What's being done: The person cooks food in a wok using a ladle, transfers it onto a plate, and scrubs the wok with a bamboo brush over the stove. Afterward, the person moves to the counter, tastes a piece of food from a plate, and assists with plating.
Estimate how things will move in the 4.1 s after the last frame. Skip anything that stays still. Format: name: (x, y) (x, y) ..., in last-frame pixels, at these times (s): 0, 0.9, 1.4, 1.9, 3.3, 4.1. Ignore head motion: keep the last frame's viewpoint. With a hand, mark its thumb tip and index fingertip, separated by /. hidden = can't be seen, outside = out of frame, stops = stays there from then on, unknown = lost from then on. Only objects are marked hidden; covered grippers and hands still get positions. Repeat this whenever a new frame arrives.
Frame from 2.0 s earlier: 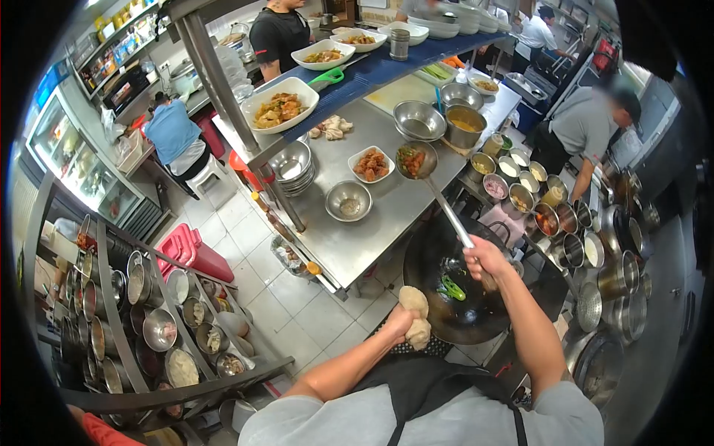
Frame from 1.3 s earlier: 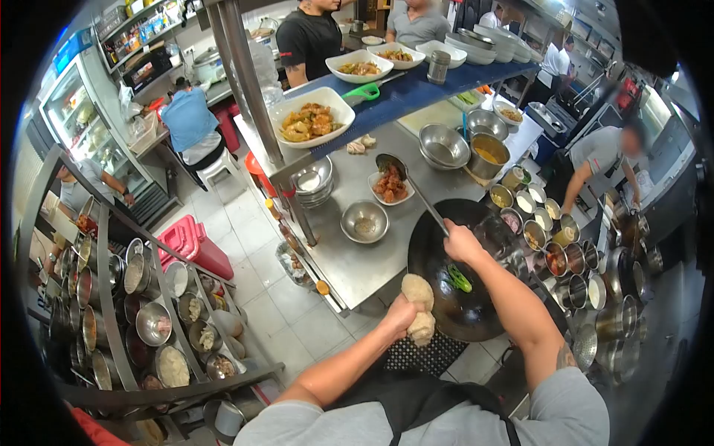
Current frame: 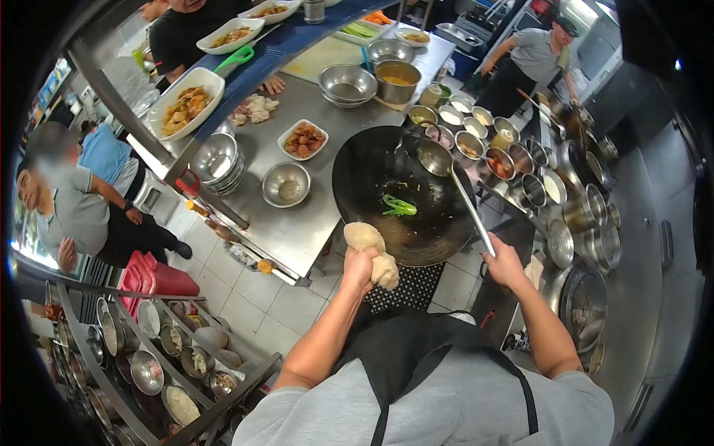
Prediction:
large black wok: (404, 196) (436, 238) (434, 238) (416, 215) (423, 185) (606, 291)
long steel ladle: (466, 202) (472, 261) (449, 249) (373, 147) (442, 157) hidden
beige cloth: (373, 253) (408, 287) (401, 280) (373, 265) (373, 239) (605, 276)
green vegetable pieces: (398, 206) (450, 228) (404, 200) (322, 117) hidden hidden
left hand: (377, 253)/(376, 236) (407, 284)/(403, 265) (401, 277)/(400, 261) (379, 264)/(379, 246) (371, 242)/(373, 228) (593, 274)/(593, 274)
right hand: (485, 256)/(488, 233) (480, 309)/(479, 293) (477, 292)/(464, 282) (398, 183)/(394, 177) (457, 212)/(447, 198) (593, 365)/(590, 367)

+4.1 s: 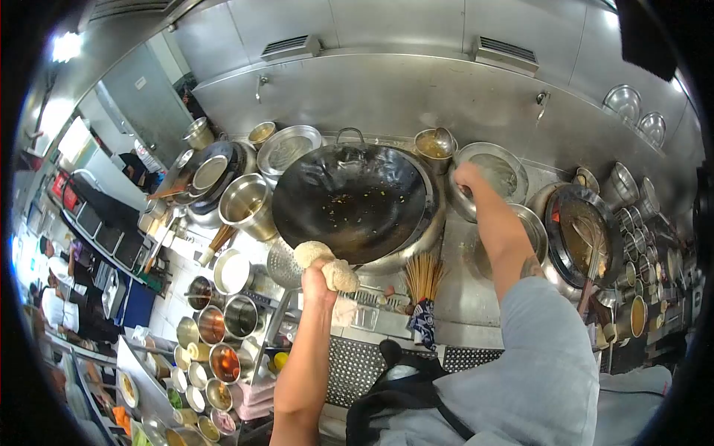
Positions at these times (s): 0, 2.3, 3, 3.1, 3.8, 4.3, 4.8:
large black wok: (350, 203) (370, 201) stops
long steel ladle: hidden (482, 226) (449, 211) (432, 217) (362, 245) (316, 228) (319, 236)
beige cloth: (327, 265) (332, 257) (341, 307) (339, 307) (335, 311) stops
bamboo brush with patterned blue grip: (423, 298) (423, 298) (423, 298) (423, 298) (417, 287) (398, 216) (384, 173)
left hand: (326, 261)/(327, 255) (331, 247)/(329, 243) (341, 308)/(327, 298) (342, 309)/(321, 298) (366, 269)/(367, 269) (287, 245)/(286, 243) (298, 250)/(291, 261)
right hand: (455, 177)/(457, 181) (480, 211)/(480, 214) (477, 231)/(476, 231) (457, 237)/(457, 235) (405, 316)/(416, 296) (413, 267)/(416, 231) (401, 206)/(403, 178)

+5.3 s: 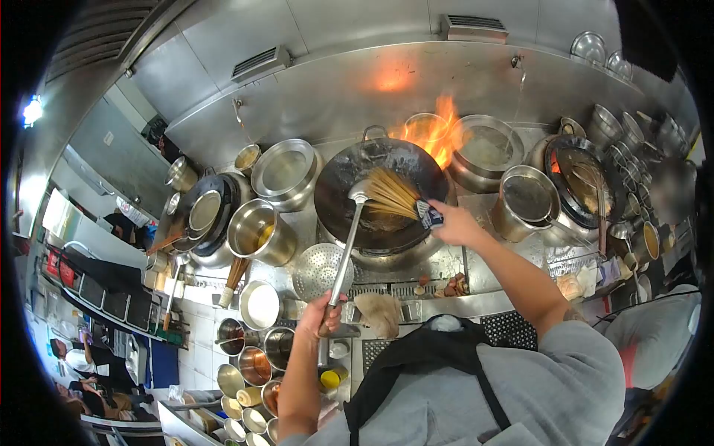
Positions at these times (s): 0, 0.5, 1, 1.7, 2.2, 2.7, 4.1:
long steel ladle: (347, 251) (340, 246) (333, 246) (299, 251) (313, 256) (431, 288) (487, 261)
bamboo brush with patterned blue grip: (402, 200) (429, 161) (428, 172) (395, 198) (388, 211) (397, 185) (413, 186)
left hand: (327, 290)/(343, 298) (330, 311)/(329, 311) (325, 303)/(324, 304) (311, 317)/(312, 324) (321, 315)/(321, 321) (403, 344)/(395, 352) (362, 252)/(369, 253)
right hand: (437, 232)/(433, 201) (452, 207)/(456, 178) (457, 193)/(451, 175) (422, 211)/(416, 196) (410, 217)/(403, 209) (421, 182)/(412, 177) (443, 217)/(439, 186)

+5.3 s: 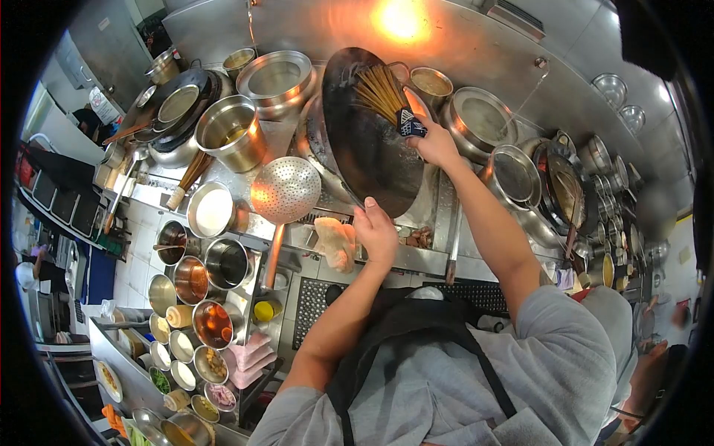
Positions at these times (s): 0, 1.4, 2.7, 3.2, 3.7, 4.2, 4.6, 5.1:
bamboo brush with patterned blue grip: (392, 103) (387, 108) (390, 141) (390, 88) (375, 105) (379, 144) (428, 124) (378, 78)
left hand: (367, 198)/(378, 213) (375, 176)/(367, 176) (374, 183)/(367, 184) (368, 181)/(365, 174) (374, 184)/(371, 184) stops
right hand: (410, 143)/(419, 117) (429, 133)/(419, 115) (431, 152)/(411, 135) (417, 118)/(414, 92) (386, 133)/(383, 112) (416, 157)/(399, 139) (448, 137)/(435, 116) (409, 107)/(403, 84)

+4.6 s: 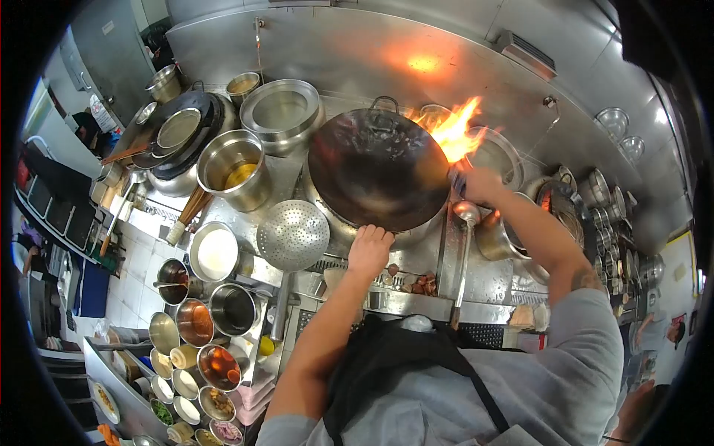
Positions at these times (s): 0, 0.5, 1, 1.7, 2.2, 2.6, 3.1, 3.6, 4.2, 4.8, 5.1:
bamboo brush with patterned blue grip: (443, 177) (396, 128) (393, 135) (385, 176) (427, 159) (397, 137) (386, 158) (351, 188) (370, 150) (448, 117) (431, 175)
right hand: (463, 193)/(450, 169) (427, 162)/(421, 135) (400, 170)/(405, 147) (432, 187)/(427, 172) (447, 196)/(439, 171) (439, 173)/(425, 144) (415, 179)/(409, 156) (391, 209)/(380, 184) (410, 182)/(399, 155) (458, 145)/(464, 133) (454, 175)/(446, 154)

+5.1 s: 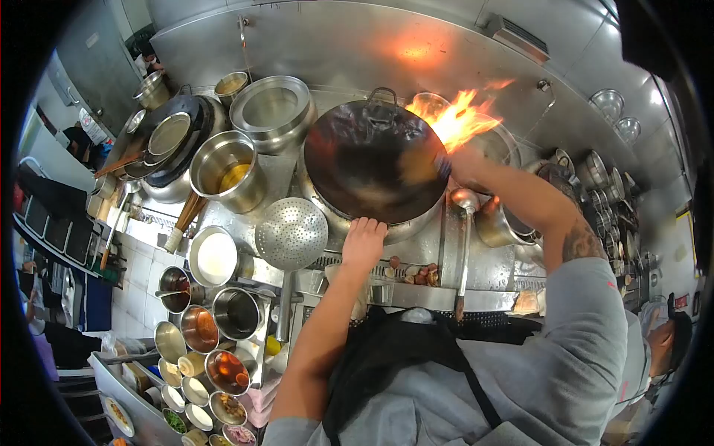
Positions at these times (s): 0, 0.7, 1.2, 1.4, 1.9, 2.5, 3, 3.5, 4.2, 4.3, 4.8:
bamboo brush with patterned blue grip: (427, 165) (340, 163) (367, 136) (409, 135) (426, 114) (430, 173) (420, 104) (440, 260) (436, 244) (438, 245) (424, 253)
left hand: (385, 236)/(380, 235) (386, 233)/(381, 233) (387, 237)/(381, 237) (389, 235)/(383, 234) (390, 232)/(384, 231) (392, 236)/(386, 236) (391, 235)/(385, 234) (393, 291)/(392, 283) (375, 325)/(373, 326) (377, 314)/(377, 317) (400, 314)/(398, 304)
right hand: (451, 164)/(442, 143) (385, 179)/(368, 149) (389, 169)/(390, 143) (429, 155)/(429, 131) (448, 141)/(447, 114) (464, 181)/(457, 162) (424, 138)/(443, 122) (445, 309)/(463, 283) (432, 279)/(448, 266) (437, 286)/(453, 271) (488, 420)/(495, 415)

